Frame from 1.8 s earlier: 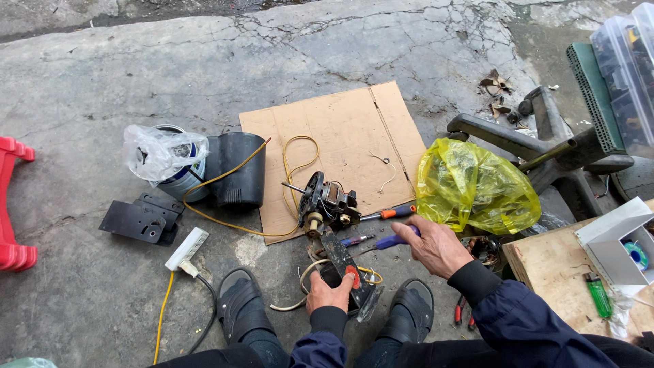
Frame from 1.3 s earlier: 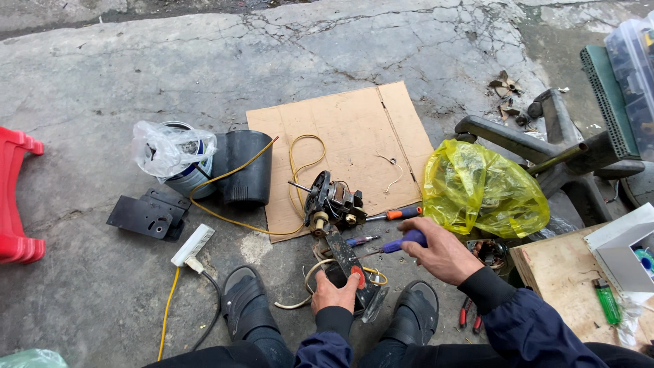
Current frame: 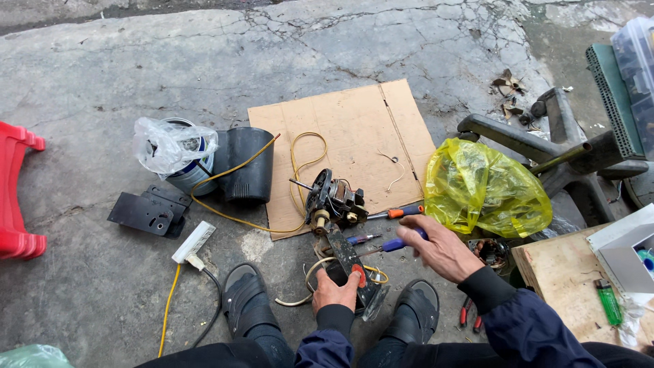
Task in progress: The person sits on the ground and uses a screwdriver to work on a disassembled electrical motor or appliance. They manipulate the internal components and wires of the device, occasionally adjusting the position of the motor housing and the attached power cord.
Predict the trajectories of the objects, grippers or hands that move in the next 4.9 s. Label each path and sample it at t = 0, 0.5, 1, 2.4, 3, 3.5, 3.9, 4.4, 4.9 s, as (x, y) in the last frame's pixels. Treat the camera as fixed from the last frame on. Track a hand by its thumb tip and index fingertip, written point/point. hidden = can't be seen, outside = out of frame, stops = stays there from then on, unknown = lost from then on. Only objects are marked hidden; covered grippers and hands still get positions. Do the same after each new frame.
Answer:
purple-handled screwdriver: (392, 244) (390, 243) (391, 246) (383, 245) (377, 254) (385, 249) (394, 248) (428, 247) (428, 247)
left hand: (357, 275)/(326, 273) (356, 274)/(323, 273) (356, 274)/(324, 273) (356, 277)/(315, 277) (355, 278)/(318, 277) (354, 275)/(317, 275) (311, 269)/(310, 256) (325, 260)/(328, 257) (329, 259)/(325, 262)
right hand: (401, 231)/(398, 227) (396, 240)/(398, 235) (396, 230)/(413, 247) (383, 249)/(385, 240) (382, 259)/(382, 249) (382, 257)/(381, 248) (396, 257)/(393, 245) (344, 297)/(364, 253) (348, 298)/(361, 259)

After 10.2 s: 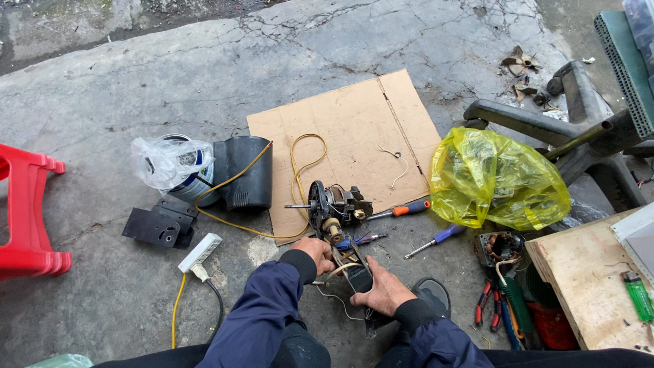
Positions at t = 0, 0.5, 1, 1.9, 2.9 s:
right hand: (352, 300)/(368, 255) (351, 299)/(368, 255) (350, 300)/(367, 255) (351, 300)/(367, 255) (424, 244)/(421, 240)

